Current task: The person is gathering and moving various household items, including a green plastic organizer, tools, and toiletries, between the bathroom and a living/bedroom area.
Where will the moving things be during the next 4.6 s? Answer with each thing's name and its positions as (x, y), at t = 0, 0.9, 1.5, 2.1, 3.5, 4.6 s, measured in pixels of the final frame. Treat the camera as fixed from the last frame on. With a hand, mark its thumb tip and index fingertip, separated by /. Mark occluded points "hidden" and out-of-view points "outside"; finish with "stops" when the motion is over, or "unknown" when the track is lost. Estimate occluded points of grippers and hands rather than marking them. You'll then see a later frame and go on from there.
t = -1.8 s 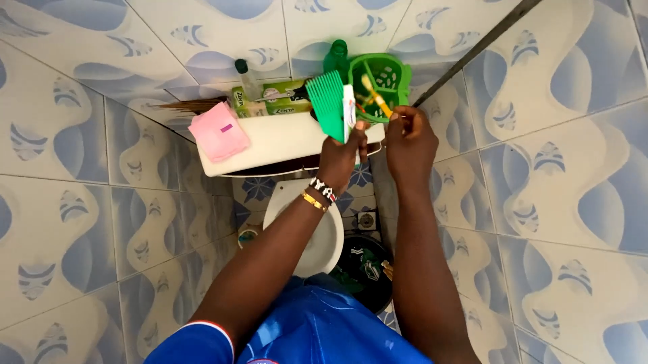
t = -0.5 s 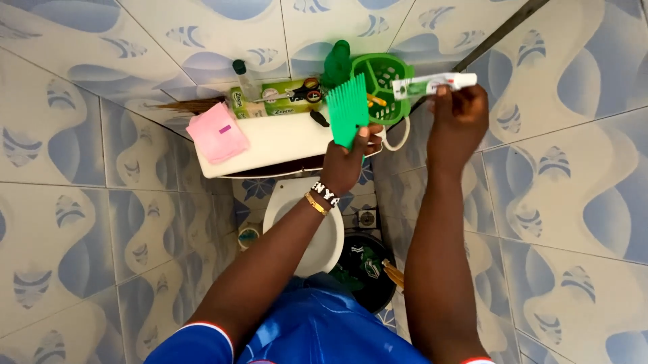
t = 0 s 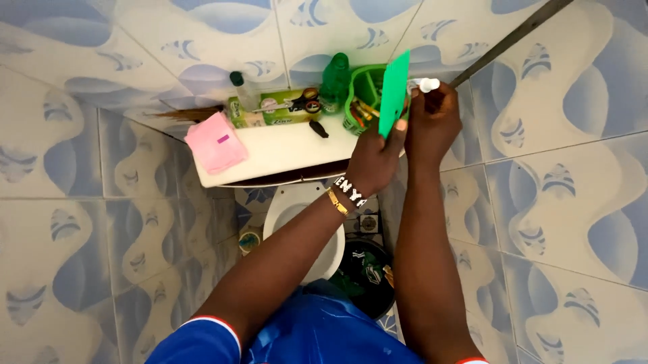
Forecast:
white toothpaste tube: (421, 85) (400, 92) (387, 96) stops
green plastic comb: (393, 96) (405, 73) (433, 130) (411, 152) (394, 139) (400, 288)
left hand: (404, 123)/(403, 105) (413, 101)/(420, 87) (422, 173)/(416, 145) (394, 183)/(378, 149) (391, 182)/(380, 151) outside
right hand: (416, 90)/(428, 84) (419, 119)/(409, 120) (470, 146)/(471, 140) (444, 123)/(438, 127) (420, 119)/(447, 105) outside

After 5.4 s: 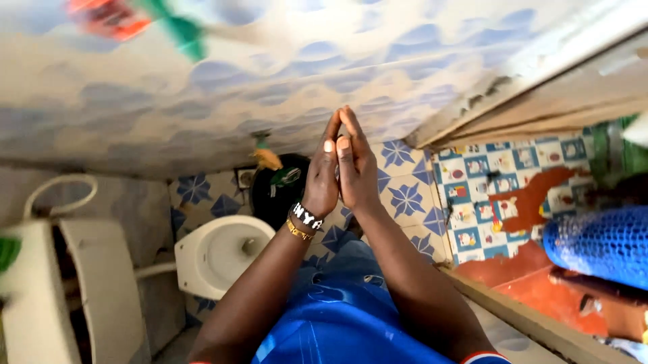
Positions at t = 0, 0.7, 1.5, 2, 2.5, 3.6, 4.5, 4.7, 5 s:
left hand: (328, 141)/(336, 113) (556, 112)/(562, 104) outside outside outside outside outside outside outside
right hand: (342, 141)/(343, 112) (565, 121)/(574, 108) outside outside outside outside outside outside outside

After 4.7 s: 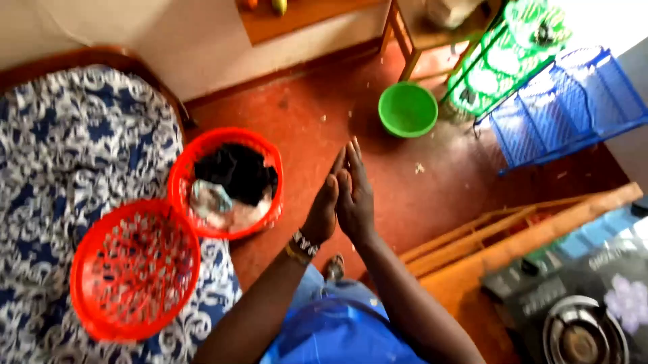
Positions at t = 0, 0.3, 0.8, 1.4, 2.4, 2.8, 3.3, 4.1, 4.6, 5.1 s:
long blue cardboard box: hidden hidden outside outside outside outside outside (502, 36) (490, 91) (426, 173)
left hand: (330, 178)/(342, 151) (340, 106)/(355, 92) (348, 10)/(367, 12) outside outside outside outside (505, 11)/(515, 22) (496, 79)/(517, 103) (426, 167)/(441, 197)
right hand: (342, 172)/(351, 145) (349, 107)/(363, 87) (356, 18)/(372, 3) outside outside outside outside (501, 12)/(526, 27) (489, 69)/(509, 106) (416, 156)/(430, 202)

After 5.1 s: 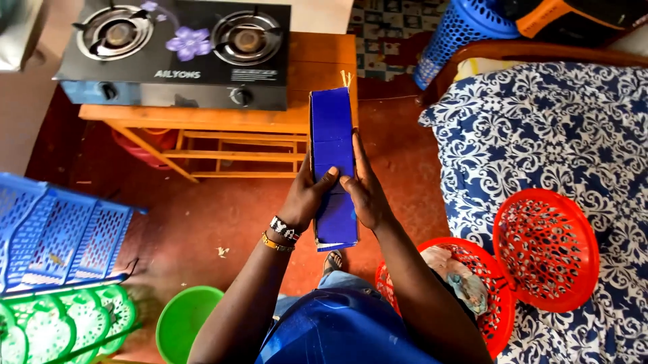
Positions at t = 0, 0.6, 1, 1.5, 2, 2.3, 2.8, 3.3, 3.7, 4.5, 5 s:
long blue cardboard box: (334, 167) (416, 82) (454, 33) outside outside outside outside outside outside outside outside
left hand: (336, 168)/(328, 144) (399, 89)/(403, 77) (434, 41)/(438, 37) outside outside outside outside outside outside outside outside
right hand: (345, 178)/(357, 133) (417, 102)/(438, 70) (448, 57)/(476, 36) (480, 8)/outside outside outside outside outside outside outside outside

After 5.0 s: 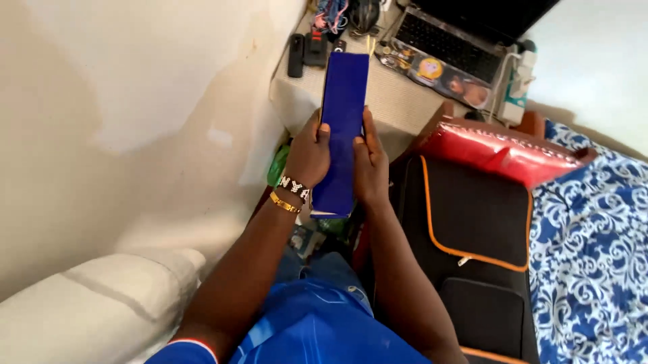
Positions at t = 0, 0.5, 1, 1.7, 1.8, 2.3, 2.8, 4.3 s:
long blue cardboard box: (340, 133) (329, 104) (326, 29) (314, 18) (313, 18) (319, 9) (312, 21) (312, 21)
left hand: (327, 121)/(328, 104) (311, 80)/(311, 71) (308, 7)/(305, 1) (303, 40)/(296, 39) (301, 47)/(294, 46) (305, 36)/(304, 38) (320, 41)/(328, 37) (474, 335)/(516, 345)
right hand: (358, 139)/(368, 110) (332, 97)/(352, 73) (328, 19)/(338, 1) (315, 76)/(324, 77) (300, 74)/(300, 76) (313, 43)/(304, 50) (336, 36)/(334, 33) (468, 357)/(521, 361)

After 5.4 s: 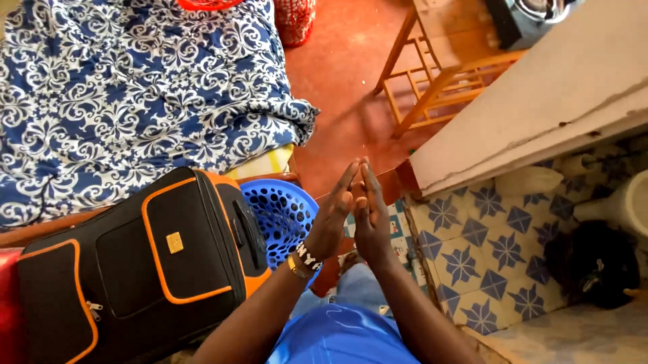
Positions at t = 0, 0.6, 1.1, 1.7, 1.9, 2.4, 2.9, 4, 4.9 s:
left hand: (348, 195)/(354, 164) (424, 109)/(421, 92) (403, 38)/(400, 27) outside outside outside outside outside outside
right hand: (360, 198)/(366, 165) (436, 105)/(429, 84) (409, 41)/(405, 26) outside outside outside outside outside outside

